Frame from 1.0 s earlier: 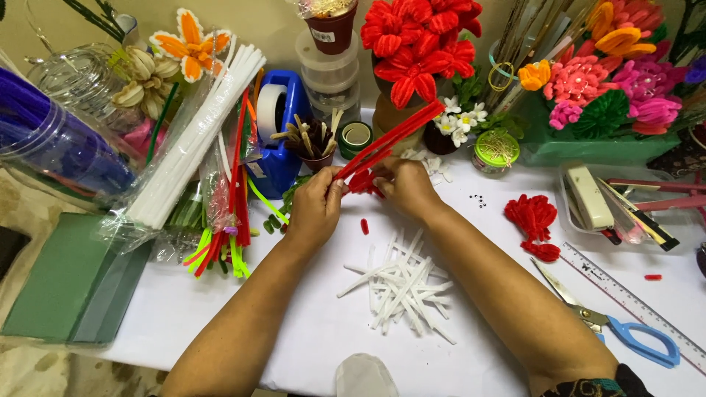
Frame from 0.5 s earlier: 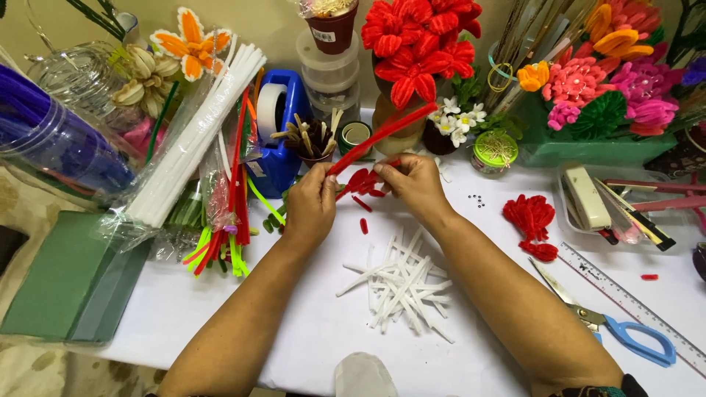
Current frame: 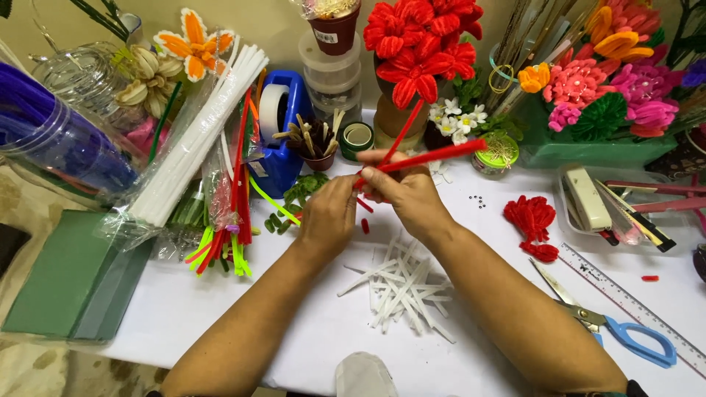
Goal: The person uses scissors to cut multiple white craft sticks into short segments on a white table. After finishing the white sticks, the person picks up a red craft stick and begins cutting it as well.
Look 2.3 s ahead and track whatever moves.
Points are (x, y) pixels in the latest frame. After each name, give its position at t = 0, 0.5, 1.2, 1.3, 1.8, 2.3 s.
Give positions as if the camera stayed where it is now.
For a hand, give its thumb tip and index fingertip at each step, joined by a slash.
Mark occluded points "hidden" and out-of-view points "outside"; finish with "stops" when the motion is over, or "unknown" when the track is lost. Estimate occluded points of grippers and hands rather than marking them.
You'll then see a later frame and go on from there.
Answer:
bunch of long red pipe cleaners: (417, 161) (448, 128) (464, 137) (461, 141) (466, 151) (417, 139)
left hand: (355, 188)/(363, 182) (361, 195)/(359, 200) (373, 206)/(373, 218) (373, 206)/(375, 221) (396, 221)/(393, 242) (389, 215)/(387, 177)
right hand: (361, 172)/(361, 157) (409, 139)/(407, 133) (464, 119)/(462, 113) (448, 137)/(451, 125) (435, 177)/(433, 164) (389, 175)/(388, 160)

